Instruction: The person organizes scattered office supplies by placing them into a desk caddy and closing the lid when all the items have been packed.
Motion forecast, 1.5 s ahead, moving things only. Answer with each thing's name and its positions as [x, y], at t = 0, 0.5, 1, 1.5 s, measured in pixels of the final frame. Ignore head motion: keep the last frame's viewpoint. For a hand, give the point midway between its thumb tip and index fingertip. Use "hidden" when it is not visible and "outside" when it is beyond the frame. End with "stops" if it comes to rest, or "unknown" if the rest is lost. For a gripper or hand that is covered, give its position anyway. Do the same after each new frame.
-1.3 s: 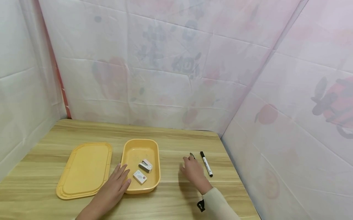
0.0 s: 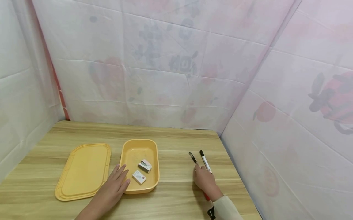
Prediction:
red-capped marker: [202, 185] [200, 182] [193, 176] [183, 168]
right hand: [199, 171] [197, 168] [192, 164] [180, 157]

